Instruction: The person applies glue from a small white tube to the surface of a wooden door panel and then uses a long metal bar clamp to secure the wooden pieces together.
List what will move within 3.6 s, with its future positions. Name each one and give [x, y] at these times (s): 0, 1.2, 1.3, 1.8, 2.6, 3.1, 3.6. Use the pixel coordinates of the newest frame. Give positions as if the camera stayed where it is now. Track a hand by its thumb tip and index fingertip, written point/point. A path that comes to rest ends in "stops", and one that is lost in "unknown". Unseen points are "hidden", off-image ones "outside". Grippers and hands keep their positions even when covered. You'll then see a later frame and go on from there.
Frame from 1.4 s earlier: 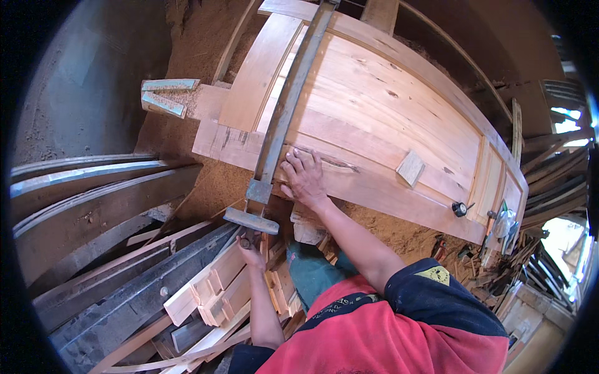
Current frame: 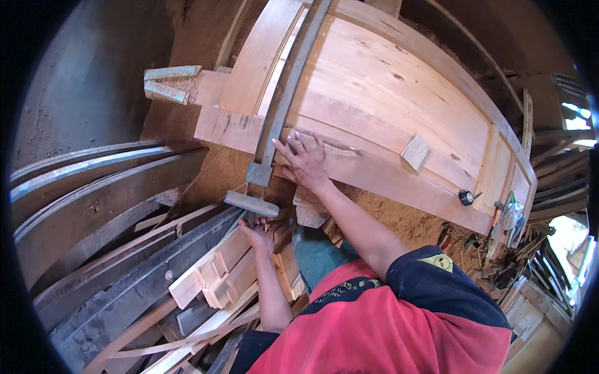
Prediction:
metal bar clamp's crank handle: [256, 223] [265, 225] [264, 222] [222, 230] [223, 212] [274, 233] [217, 227]
left hand: [237, 220]/[256, 219] [281, 224]/[277, 223] [271, 216]/[269, 215] [211, 239]/[218, 233] [200, 216]/[213, 203] [276, 231]/[283, 228] [191, 238]/[208, 221]

